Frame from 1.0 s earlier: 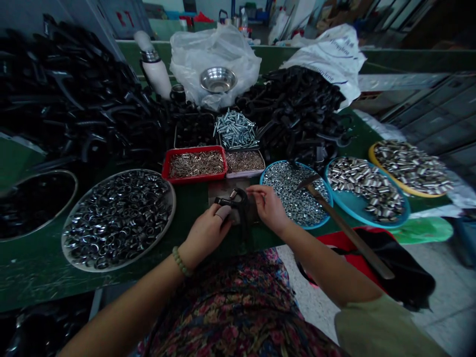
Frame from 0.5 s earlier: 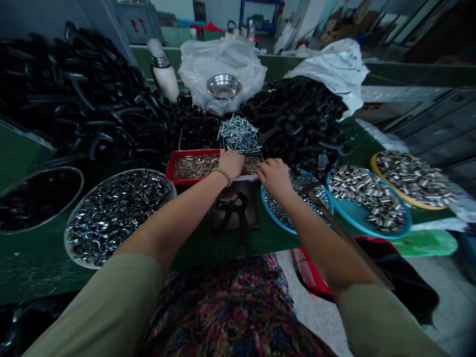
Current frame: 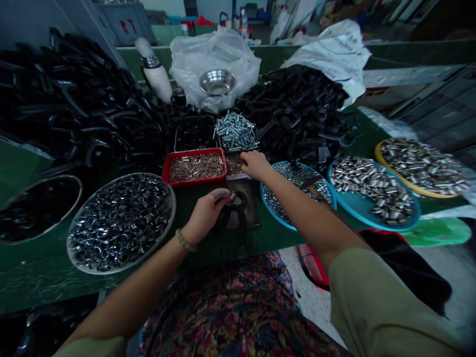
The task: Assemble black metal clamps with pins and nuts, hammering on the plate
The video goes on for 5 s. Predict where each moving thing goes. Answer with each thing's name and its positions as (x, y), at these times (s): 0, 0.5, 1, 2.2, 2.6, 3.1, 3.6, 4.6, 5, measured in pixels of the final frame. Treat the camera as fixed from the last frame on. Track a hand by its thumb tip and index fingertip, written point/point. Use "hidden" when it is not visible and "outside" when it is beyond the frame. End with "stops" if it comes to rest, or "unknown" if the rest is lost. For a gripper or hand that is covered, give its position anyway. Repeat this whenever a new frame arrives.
wooden-handled hammer: (321, 197) (321, 197) (321, 197) (321, 197) (321, 197) (321, 197) (313, 202) (252, 205) (273, 210)
left hand: (230, 196)/(232, 195) (235, 208)/(231, 206) (234, 205)/(231, 204) (231, 217)/(233, 212) (230, 217)/(234, 211) (230, 218)/(233, 212) (230, 219)/(234, 209) (225, 208)/(226, 194) (237, 160)/(238, 163)
right hand: (243, 165)/(241, 162) (245, 162)/(243, 163) (255, 167)/(251, 166) (239, 196)/(237, 197) (239, 190)/(237, 191) (241, 196)/(238, 193) (311, 209)/(309, 196) (262, 213)/(255, 192) (276, 215)/(272, 194)

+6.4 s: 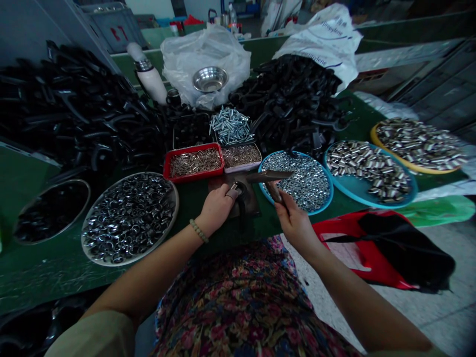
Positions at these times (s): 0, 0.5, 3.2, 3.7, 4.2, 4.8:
wooden-handled hammer: (276, 194) (263, 203) (331, 205) stops
black two-handled clamp: (239, 196) (238, 199) (252, 198) (241, 198) (241, 199) (236, 207)
left hand: (234, 198)/(233, 198) (232, 207)/(237, 199) (81, 192)/(81, 195) unknown
right hand: (277, 205)/(273, 190) (267, 213)/(260, 197) (254, 197)/(256, 199) (246, 200)/(250, 200) (246, 200)/(251, 202) (243, 203)/(247, 217)

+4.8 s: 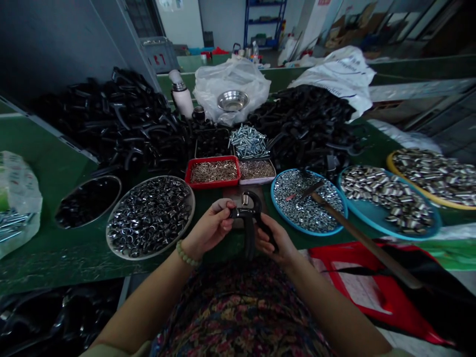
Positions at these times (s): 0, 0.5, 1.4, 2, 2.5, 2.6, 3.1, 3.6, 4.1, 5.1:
black two-handled clamp: (251, 217) (239, 220) (164, 235) (88, 250) stops
silver bolt: hidden hidden hidden (256, 182) (244, 196) (242, 199) (230, 218) (236, 216) (290, 215) (283, 216)
small black knob: hidden hidden hidden (209, 139) (242, 197) (239, 206) (232, 225) (239, 227) (295, 225) (289, 228)
left hand: (231, 210)/(231, 206) (235, 229)/(235, 219) (147, 171)/(149, 166) (214, 147)/(215, 142) (245, 206)/(242, 191) (241, 210)/(240, 201) (215, 217)/(218, 206) (190, 198)/(191, 197) (288, 215)/(290, 205) (281, 213)/(276, 207)
right hand: (260, 214)/(262, 228) (244, 227)/(242, 216) (252, 150)/(250, 150) (259, 186)/(256, 182) (244, 207)/(240, 199) (244, 212)/(243, 199) (236, 223)/(234, 219) (241, 233)/(235, 228) (301, 232)/(294, 220) (292, 233)/(286, 224)

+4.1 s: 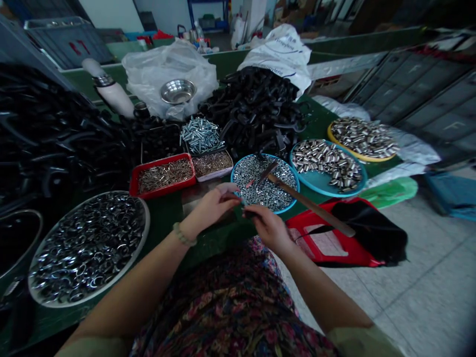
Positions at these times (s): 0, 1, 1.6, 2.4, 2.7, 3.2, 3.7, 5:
silver bolt: (242, 204) (234, 207) (222, 212) (218, 205) (214, 201) (201, 209) (210, 222) hidden
small black knob: (247, 213) (241, 218) (232, 216) (227, 211) (222, 208) (208, 219) (217, 229) hidden
small metal nut: (238, 199) (232, 204) (219, 211) (216, 203) (211, 199) (202, 207) hidden hidden
black clamp handle: hidden hidden hidden hidden (76, 174) (176, 217) (194, 218) (204, 206)
left hand: (240, 205)/(242, 194) (231, 205)/(227, 200) (206, 214)/(215, 216) (99, 183)/(107, 171) (86, 178)/(85, 168) (178, 210)/(178, 193) (209, 219)/(205, 201) (208, 219)/(211, 201)
right hand: (254, 218)/(244, 208) (245, 222)/(238, 214) (230, 218)/(226, 209) (227, 213)/(226, 207) (222, 209)/(223, 204) (216, 225)/(199, 217) (220, 230)/(211, 224) (174, 166)/(176, 168)

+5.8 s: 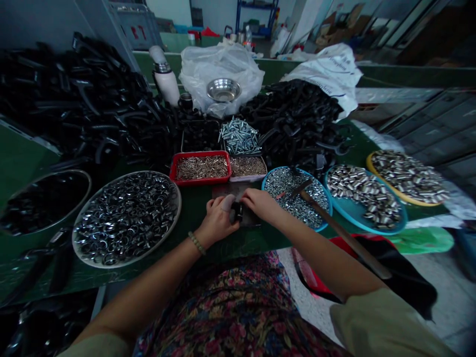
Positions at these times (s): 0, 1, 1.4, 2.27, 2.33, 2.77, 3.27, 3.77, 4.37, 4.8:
wooden-handled hammer: (335, 225) (265, 207) (307, 205) (330, 228) stops
black clamp handle: (236, 210) (236, 210) (238, 213) (242, 193) (239, 193) (241, 200) (238, 206) (239, 209) (253, 203) (248, 205)
silver coil spring: hidden hidden hidden hidden hidden (363, 197) (319, 200) (252, 205) (248, 191) (243, 190)
left hand: (237, 220)/(236, 200) (237, 220)/(235, 196) (237, 218)/(243, 201) (235, 183)/(242, 183) (240, 185)/(239, 178) (252, 200)/(239, 184) (228, 189)/(235, 190) (254, 212)/(241, 184) (256, 200)/(257, 194) (252, 197)/(247, 196)
right hand: (241, 199)/(242, 201) (261, 210)/(254, 199) (301, 207)/(298, 194) (349, 207)/(343, 204) (368, 211)/(358, 209) (369, 195)/(373, 194) unknown

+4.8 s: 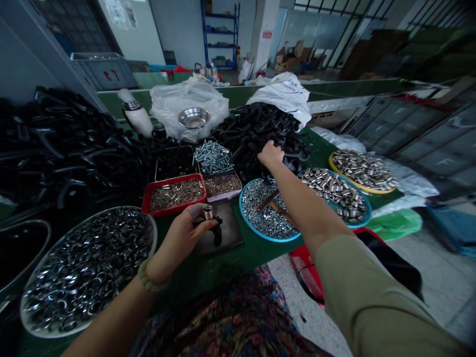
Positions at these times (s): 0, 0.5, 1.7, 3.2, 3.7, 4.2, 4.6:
wooden-handled hammer: (279, 209) (279, 209) (279, 209) (279, 209) (277, 214) (230, 222) (204, 232)
black clamp handle: (214, 226) (202, 253) hidden (216, 235) (214, 236) (216, 236) (211, 233)
silver coil spring: (208, 212) (204, 227) hidden (220, 223) (219, 222) (220, 225) (216, 225)
black hooked clamp handle: (268, 149) (233, 232) (206, 221) (209, 219) (210, 215) (209, 219) (203, 222)
left hand: (216, 218)/(214, 217) (209, 230)/(211, 224) (199, 245)/(210, 231) (202, 222)/(202, 204) (208, 224)/(217, 214) (206, 240)/(211, 224) (205, 239)/(202, 214)
right hand: (262, 154)/(269, 145) (237, 210)/(231, 219) (190, 190)/(192, 188) (225, 218)/(225, 219) (273, 213)/(276, 205) (237, 220)/(231, 212) (223, 226)/(218, 218)

